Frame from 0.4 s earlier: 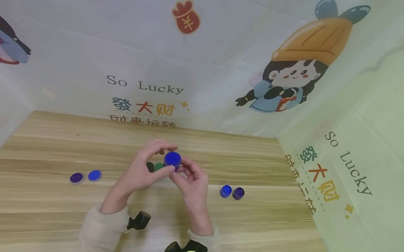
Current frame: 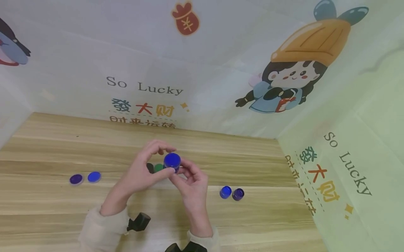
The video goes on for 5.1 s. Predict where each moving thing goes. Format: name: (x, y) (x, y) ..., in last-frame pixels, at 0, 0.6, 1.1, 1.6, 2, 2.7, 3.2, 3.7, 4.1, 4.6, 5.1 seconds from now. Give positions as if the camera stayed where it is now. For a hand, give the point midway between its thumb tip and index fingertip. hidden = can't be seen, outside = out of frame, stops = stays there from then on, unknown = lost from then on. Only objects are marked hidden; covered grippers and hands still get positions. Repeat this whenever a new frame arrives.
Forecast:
dark blue paint pot lid: (172, 160) (173, 160) (172, 159) (156, 151) (128, 149) (70, 156) (61, 169) (62, 176) (63, 179) stops
dark blue paint pot: (174, 167) (174, 167) (173, 166) (179, 165) (198, 166) (247, 178) (261, 189) (258, 197) (254, 199) stops
left hand: (172, 158) (172, 159) (171, 159) (156, 151) (130, 148) (77, 155) (69, 166) (68, 172) stops
right hand: (170, 163) (170, 164) (168, 164) (175, 165) (192, 166) (237, 176) (251, 186) (249, 192) stops

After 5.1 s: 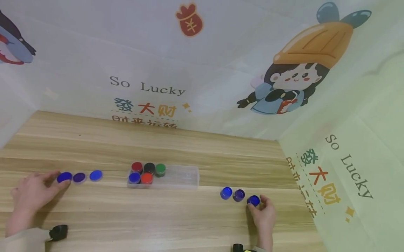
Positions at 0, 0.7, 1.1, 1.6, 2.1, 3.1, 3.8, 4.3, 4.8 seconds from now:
green paint pot lid: (160, 168) (160, 168) (160, 168) (160, 168) (161, 168) (165, 167) (175, 159) (177, 156) (177, 157)
green paint pot: (160, 174) (160, 174) (160, 174) (160, 174) (161, 174) (165, 173) (175, 166) stops
left hand: (71, 171) (121, 168) (133, 171) (134, 171) (134, 171) (135, 170) (161, 154) (172, 155) (174, 156)
right hand: (247, 194) (203, 175) (175, 171) (160, 168) (159, 168) (163, 168) (170, 160) stops

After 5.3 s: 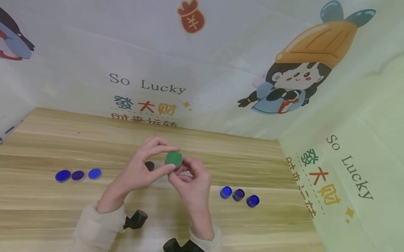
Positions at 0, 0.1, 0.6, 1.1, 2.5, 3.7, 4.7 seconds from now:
green paint pot lid: (174, 158) (173, 159) (171, 160) (171, 160) (171, 159) (172, 160) (143, 153)
green paint pot: (176, 166) (175, 166) (173, 167) (171, 167) (174, 167) (173, 168) (195, 172)
left hand: (174, 157) (173, 158) (171, 160) (172, 159) (173, 157) (173, 157) (145, 154)
right hand: (170, 162) (170, 162) (169, 163) (169, 162) (168, 162) (169, 163) (190, 171)

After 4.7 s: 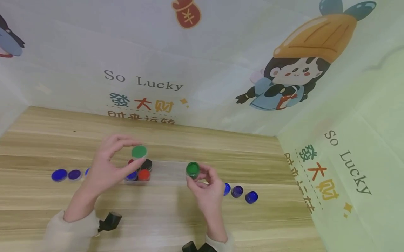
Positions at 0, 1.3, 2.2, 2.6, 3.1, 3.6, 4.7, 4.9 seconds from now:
green paint pot lid: (139, 152) (106, 188) stops
green paint pot: (193, 170) (222, 205) stops
left hand: (142, 153) (110, 185) (112, 182) (124, 169) (132, 167) stops
right hand: (187, 169) (215, 201) (215, 200) (196, 184) (161, 173) (146, 173) stops

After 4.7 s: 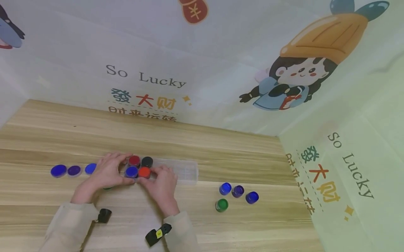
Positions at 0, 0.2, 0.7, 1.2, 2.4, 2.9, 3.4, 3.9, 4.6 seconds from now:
orange-red paint pot lid: (145, 172) (145, 171) (152, 166) (164, 157) (168, 160) stops
orange-red paint pot: (145, 176) (145, 176) (153, 171) (165, 164) (170, 168) stops
left hand: (135, 164) (134, 164) (136, 162) (152, 151) (169, 158) (169, 160) (167, 162) stops
right hand: (143, 170) (144, 170) (151, 166) (160, 159) (165, 163) stops

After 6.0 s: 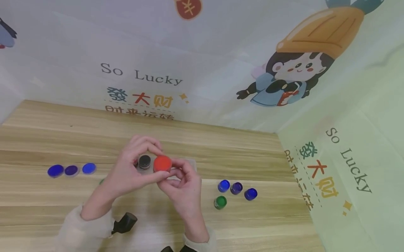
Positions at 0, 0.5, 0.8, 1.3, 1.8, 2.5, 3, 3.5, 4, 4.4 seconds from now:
orange-red paint pot lid: (162, 163) (155, 157) (136, 153) (107, 156) (95, 174) (90, 183) (89, 186) (91, 183) hidden hidden
orange-red paint pot: (164, 171) (168, 167) (178, 168) (214, 181) (235, 192) (237, 202) (234, 205) stops
left hand: (163, 164) (157, 156) (139, 152) (112, 156) (100, 172) (97, 180) (97, 181) (107, 171) (129, 164) (133, 163)
right hand: (160, 167) (163, 165) (173, 166) (205, 178) (225, 187) (227, 198) (226, 200) (212, 183) (167, 169) (151, 163)

